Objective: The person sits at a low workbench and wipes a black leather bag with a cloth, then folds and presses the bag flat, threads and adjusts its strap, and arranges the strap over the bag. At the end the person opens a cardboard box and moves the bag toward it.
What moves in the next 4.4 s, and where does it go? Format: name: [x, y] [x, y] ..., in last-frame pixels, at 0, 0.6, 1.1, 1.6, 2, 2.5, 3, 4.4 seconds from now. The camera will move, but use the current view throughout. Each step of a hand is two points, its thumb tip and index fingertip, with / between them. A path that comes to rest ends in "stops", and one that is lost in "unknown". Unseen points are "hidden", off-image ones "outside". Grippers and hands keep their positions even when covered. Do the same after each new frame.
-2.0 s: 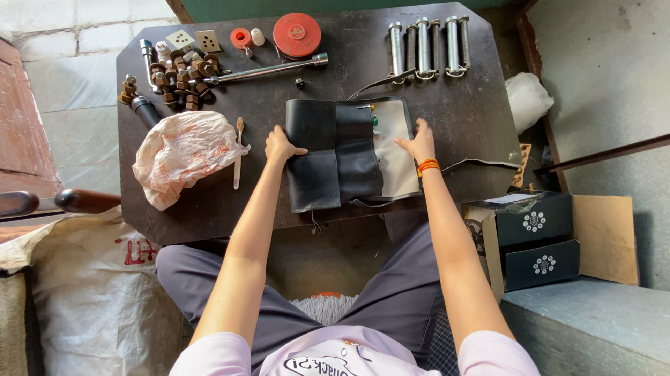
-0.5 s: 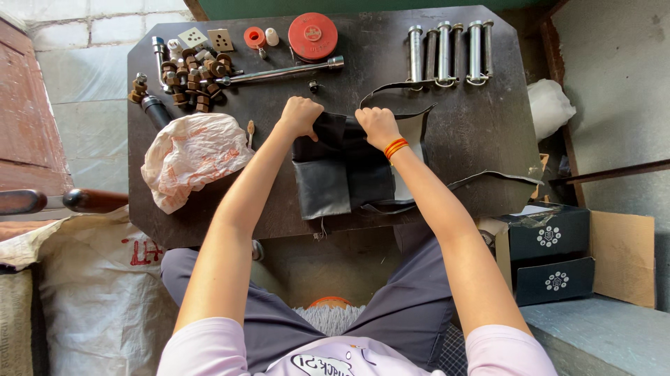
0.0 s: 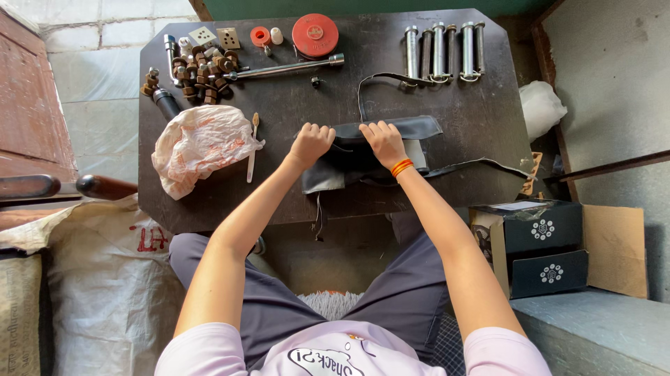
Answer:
left hand: [318, 137]/[321, 138] [319, 164]/[325, 161] [322, 148]/[329, 138] [317, 159]/[321, 159] [315, 161]/[323, 150] [312, 164]/[332, 146] [313, 170]/[333, 155] [316, 179]/[333, 167]
right hand: [369, 134]/[363, 126] [370, 170]/[369, 152] [332, 173]/[345, 173] [347, 153]/[355, 154] [348, 158]/[353, 163] [345, 161]/[340, 163] [346, 148]/[350, 148] [326, 158]/[327, 133]

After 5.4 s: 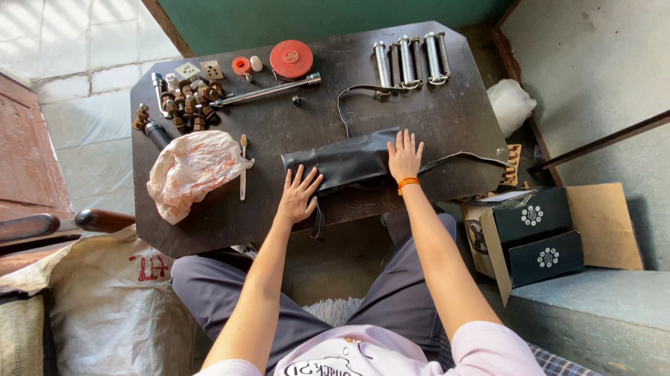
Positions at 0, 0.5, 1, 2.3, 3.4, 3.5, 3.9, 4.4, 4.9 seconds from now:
left hand: [315, 196]/[321, 174] [314, 188]/[315, 179] [309, 170]/[298, 150] [338, 169]/[342, 149] [301, 191]/[317, 179] [297, 196]/[315, 183] [307, 204]/[309, 193] [317, 224]/[311, 215] [314, 213]/[305, 214]
right hand: [388, 140]/[398, 127] [309, 169]/[312, 149] [322, 168]/[322, 146] [350, 151]/[354, 137] [362, 179]/[365, 180] [343, 201]/[347, 201] [317, 221]/[326, 215] [325, 207]/[320, 207] [326, 205]/[324, 215]

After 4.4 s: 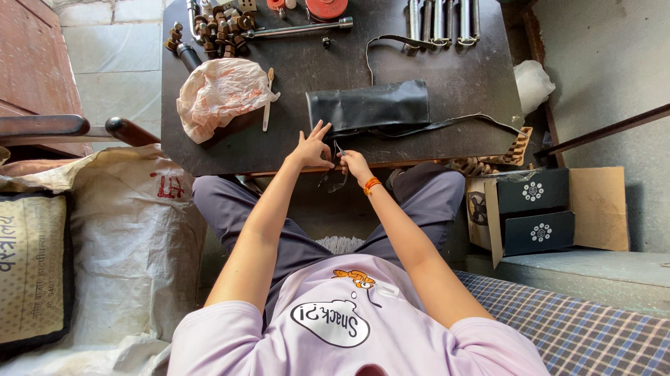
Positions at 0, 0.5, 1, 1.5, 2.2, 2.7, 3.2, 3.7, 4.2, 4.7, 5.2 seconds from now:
left hand: [332, 169]/[326, 161] [329, 160]/[321, 159] [332, 151]/[327, 139] [338, 153]/[328, 132] [321, 135]/[321, 130] [328, 131]/[320, 122] [334, 150]/[327, 123] [328, 133]/[335, 116] [326, 117]/[327, 115] [328, 112]/[330, 109] [326, 109]/[329, 106]
right hand: [341, 154]/[336, 155] [342, 153]/[338, 164] [345, 156]/[344, 160] [344, 156]/[338, 164] [350, 164]/[348, 169] [354, 166]/[350, 169] [350, 170]/[354, 172] [347, 171]/[349, 175] [341, 159]/[346, 156] [316, 134]/[320, 122] [320, 137]/[327, 126]

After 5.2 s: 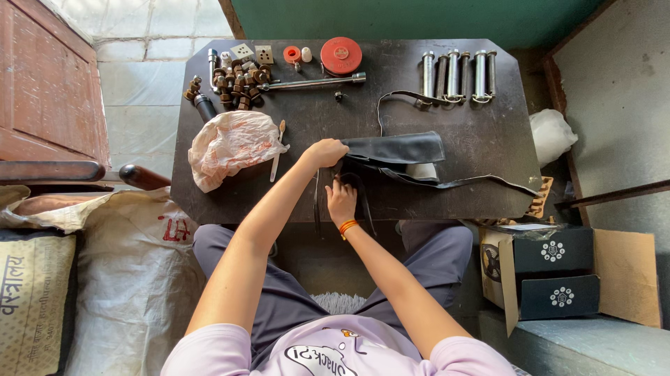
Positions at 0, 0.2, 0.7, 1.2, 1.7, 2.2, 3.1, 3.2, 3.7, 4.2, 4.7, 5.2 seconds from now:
black leather tool bag with straps: [384, 154] [383, 152] [385, 149] [388, 148] [377, 148] [371, 152] [382, 156] [382, 153] [364, 158] stops
left hand: [335, 157]/[338, 155] [335, 155]/[340, 153] [336, 148]/[341, 148] [339, 149]/[342, 149] [346, 152]/[343, 154] [337, 140]/[333, 143] [336, 140]/[335, 140] [335, 141]/[334, 141] [318, 159]/[322, 154] [317, 166]/[324, 154] [320, 172]/[326, 160] [321, 175]/[325, 162]
right hand: [327, 187]/[334, 176] [314, 196]/[325, 184] [299, 161]/[298, 157] [337, 188]/[332, 185] [322, 119]/[321, 128] [324, 101]/[331, 103] [326, 146]/[328, 160] [316, 146]/[316, 149] [312, 138]/[323, 123] [338, 186]/[338, 187] [313, 139]/[323, 139] [310, 125]/[315, 119]

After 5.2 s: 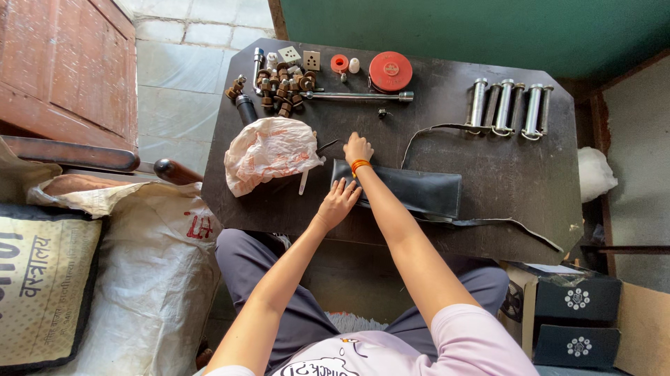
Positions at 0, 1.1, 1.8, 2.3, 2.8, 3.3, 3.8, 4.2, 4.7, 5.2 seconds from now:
black leather tool bag with straps: [400, 190] [393, 194] [396, 213] [397, 201] [396, 201] [396, 199] [394, 199] [395, 197] [397, 201] [401, 200]
left hand: [351, 198]/[358, 186] [326, 213]/[323, 206] [367, 192]/[356, 190] [370, 148]/[363, 111] [379, 147]/[371, 145] [362, 137]/[362, 139] [356, 140]/[363, 137] [345, 168]/[344, 166] [353, 165]/[358, 162] [364, 176]/[362, 161]
right hand: [345, 143]/[351, 138] [384, 127]/[373, 134] [373, 175]/[369, 172] [389, 169]/[396, 169] [382, 151]/[378, 136] [369, 145]/[370, 137] [376, 153]/[370, 156] [356, 160]/[352, 161] [373, 172]/[371, 167] [372, 149]/[375, 149]

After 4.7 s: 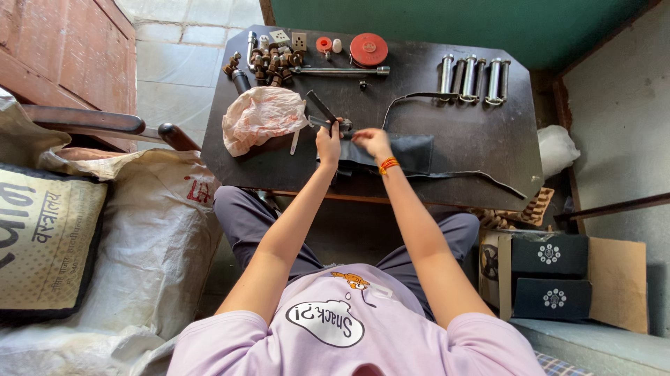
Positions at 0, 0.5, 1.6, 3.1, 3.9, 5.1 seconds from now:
left hand: [336, 121]/[341, 120] [345, 127]/[344, 114] [330, 188]/[333, 176] [326, 172]/[322, 184] [333, 175]/[319, 170] [343, 131]/[347, 124]
right hand: [355, 130]/[353, 128] [352, 107]/[355, 109] [374, 59]/[371, 64] [336, 111]/[339, 115] [357, 135]/[360, 131] [361, 159]/[360, 157]

